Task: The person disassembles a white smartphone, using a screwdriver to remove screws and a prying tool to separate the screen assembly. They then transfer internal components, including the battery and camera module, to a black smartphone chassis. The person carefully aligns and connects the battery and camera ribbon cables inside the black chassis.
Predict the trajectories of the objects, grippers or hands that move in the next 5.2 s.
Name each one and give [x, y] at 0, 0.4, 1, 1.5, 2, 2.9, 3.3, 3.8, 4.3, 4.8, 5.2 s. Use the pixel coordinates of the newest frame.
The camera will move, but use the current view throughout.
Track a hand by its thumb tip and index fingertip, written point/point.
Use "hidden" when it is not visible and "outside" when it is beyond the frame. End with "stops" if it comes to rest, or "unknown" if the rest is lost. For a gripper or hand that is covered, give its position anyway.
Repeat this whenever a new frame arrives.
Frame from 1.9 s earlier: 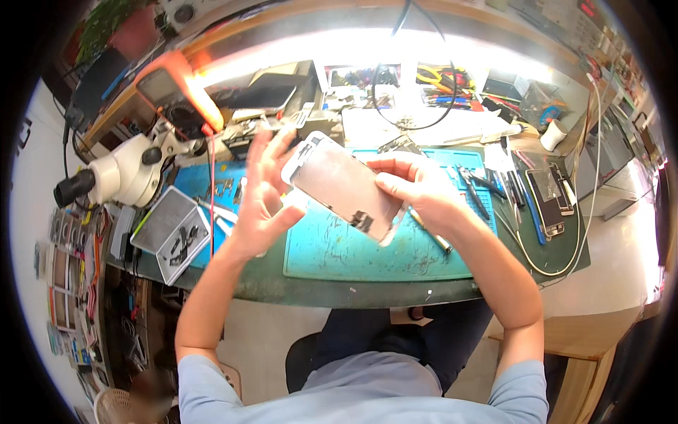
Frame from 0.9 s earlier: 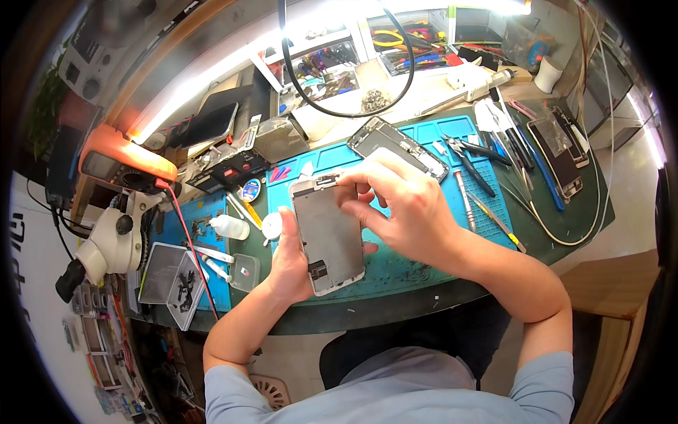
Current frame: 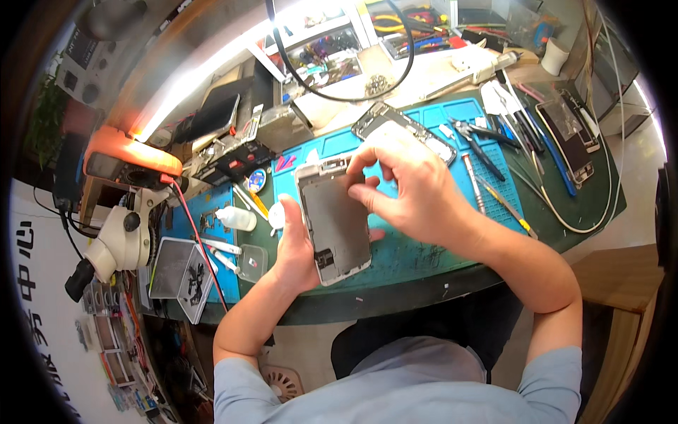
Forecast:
white phone screen assembly: [333, 220] [337, 219] [340, 223] [339, 221] [338, 219] [368, 265] [316, 261] [305, 273] [292, 286] stops
thin metal shield plate: [335, 224] [341, 222] [346, 225] [347, 233] [345, 225] [458, 162] [380, 204] [303, 272] [275, 306] [248, 287] [234, 274]
left hand: [275, 189]/[354, 172] [275, 183]/[357, 173] [296, 184]/[362, 175] [297, 188]/[362, 181] [298, 184]/[358, 177] [323, 207]/[365, 222] [291, 246]/[291, 234] [326, 317]/[259, 280] [298, 336]/[233, 302] [195, 313]/[182, 297] [202, 298]/[196, 282]
right hand: [364, 190]/[365, 177] [363, 181]/[352, 165] [366, 176]/[348, 172] [362, 183]/[343, 180] [366, 171]/[341, 159] [434, 95]/[406, 76] [387, 151]/[370, 145] [328, 260]/[328, 250] [300, 298]/[298, 288] [266, 275]/[268, 262] [247, 260]/[251, 248]

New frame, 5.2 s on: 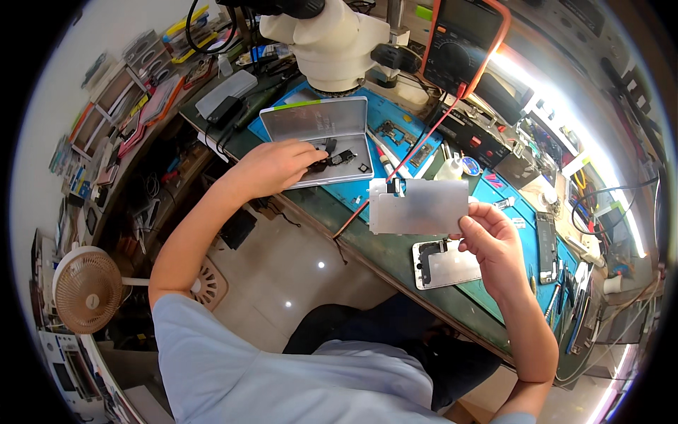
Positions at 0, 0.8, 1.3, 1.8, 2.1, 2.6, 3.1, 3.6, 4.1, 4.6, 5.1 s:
thin metal shield plate: [418, 207] [364, 200] [360, 198] [317, 155] [323, 142] [341, 122] [333, 133] [327, 136] [428, 212] [468, 198] [478, 207]
black L-shaped flex cable: [323, 157] [328, 155] [330, 152] [321, 159] [315, 163] [321, 156] [307, 152] [271, 164] [285, 205] [489, 233] [537, 232]
left hand: [303, 173]/[323, 157] [303, 163]/[318, 152] [310, 171]/[329, 155] [264, 158]/[274, 145] [262, 158]/[266, 144] [295, 170]/[304, 160] [275, 158]/[282, 148] [240, 168]/[242, 160] [241, 205]/[241, 196] [427, 214]/[453, 222] [502, 207]/[526, 217]
right hand: [465, 219]/[463, 211] [406, 205]/[411, 183] [399, 202]/[400, 187] [348, 152]/[351, 141] [358, 137]/[358, 127] [392, 126]/[392, 118] [375, 132]/[378, 125] [369, 135]/[370, 127] [486, 213]/[485, 191] [510, 215]/[507, 204] [517, 242]/[532, 222]

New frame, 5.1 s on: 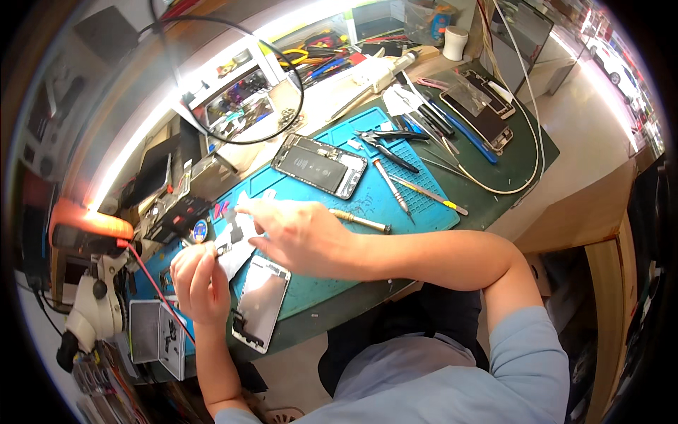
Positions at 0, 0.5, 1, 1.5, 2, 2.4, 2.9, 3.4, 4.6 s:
black L-shaped flex cable: [231, 235] [245, 245] [249, 248] [247, 250] [228, 242] [205, 232] [182, 240] [139, 322] [231, 233]
left hand: [209, 256]/[208, 250] [217, 272]/[208, 263] [227, 275]/[219, 267] [229, 277]/[223, 273] [217, 260]/[211, 257] [204, 250]/[193, 248] [188, 252]/[177, 252] [153, 325]/[140, 329] [221, 240]/[198, 214]
right hand: [256, 242]/[244, 211] [272, 265]/[255, 250] [269, 270]/[259, 259] [267, 275]/[256, 263] [267, 213]/[263, 207] [271, 236]/[271, 228] [265, 238]/[271, 232] [204, 288]/[203, 284] [237, 220]/[232, 194]

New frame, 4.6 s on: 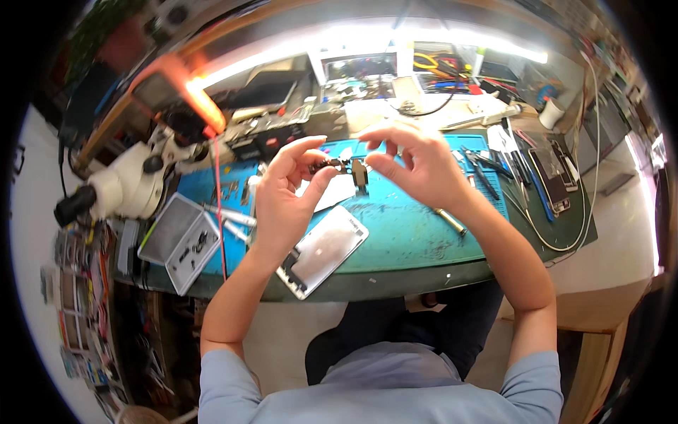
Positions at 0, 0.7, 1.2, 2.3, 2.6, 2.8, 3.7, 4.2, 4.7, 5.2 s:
black L-shaped flex cable: [354, 170] [370, 189] [373, 184] [377, 178] [379, 178] [381, 175] [385, 174] [383, 176] [354, 187] [352, 179]
left hand: [333, 173]/[324, 140] [359, 204]/[358, 189] [356, 204]/[356, 189] [347, 193]/[354, 198] [343, 189]/[354, 197] [336, 181]/[354, 191] [334, 177]/[351, 188] [330, 174]/[349, 185] [355, 210]/[358, 200] [352, 201]/[353, 194]
right hand: [367, 162]/[367, 139] [388, 194]/[384, 184] [388, 195]/[384, 180] [388, 180]/[383, 175] [389, 179]/[383, 176] [389, 176]/[386, 170] [392, 173]/[388, 169] [392, 175]/[387, 168] [423, 152]/[429, 143] [423, 180]/[441, 145]

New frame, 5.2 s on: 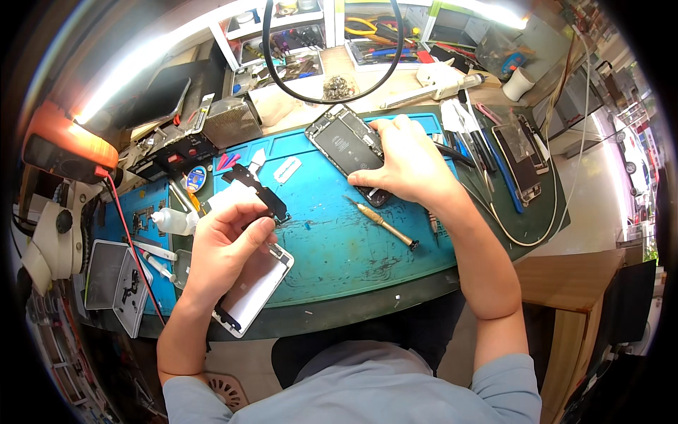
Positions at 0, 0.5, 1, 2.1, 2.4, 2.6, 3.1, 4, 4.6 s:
black L-shaped flex cable: [264, 195] [248, 178] [229, 184] [213, 200] [204, 208] [207, 210] [218, 210] [233, 211] [235, 211]
black phone chassis: [353, 154] [331, 158] [307, 187] [290, 195] [283, 208] [279, 214] [248, 242] [253, 230] [257, 230]
left hand: [267, 224]/[269, 212] [254, 205]/[224, 168] [238, 196]/[241, 167] [242, 204]/[224, 163] [241, 214]/[213, 167] [243, 218]/[220, 173] [246, 205]/[244, 185] [252, 213]/[258, 187] [254, 212]/[259, 187]
right hand: [359, 176]/[380, 128] [346, 150]/[336, 134] [329, 178]/[296, 199] [320, 173]/[271, 234] [314, 206]/[274, 248] [312, 216]/[271, 248] [304, 218]/[263, 255] [318, 233]/[266, 261] [316, 238]/[265, 261]

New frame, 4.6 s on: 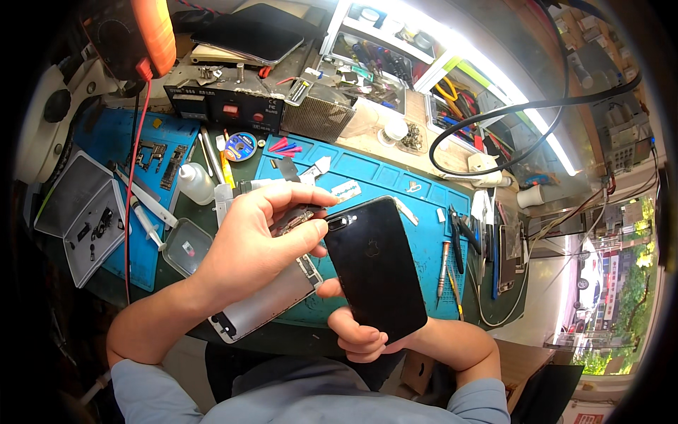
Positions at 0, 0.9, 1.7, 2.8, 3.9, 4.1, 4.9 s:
black L-shaped flex cable: [297, 214] [295, 214] [295, 175] [286, 163] [281, 160] [283, 160] [273, 154]
black phone chassis: [376, 270] [374, 267] [358, 233] [335, 238] [333, 235] [336, 233] [330, 223]
left hand: [325, 229]/[333, 203] [323, 226]/[332, 203] [313, 227]/[330, 217] [305, 208]/[317, 197] [302, 206]/[313, 193] [306, 206]/[315, 193] [302, 197]/[313, 185]
right hand: [370, 276]/[312, 282] [369, 271]/[311, 281] [393, 242]/[374, 219] [371, 250]/[354, 221] [363, 259]/[350, 216] [364, 259]/[353, 216] [377, 414]/outside

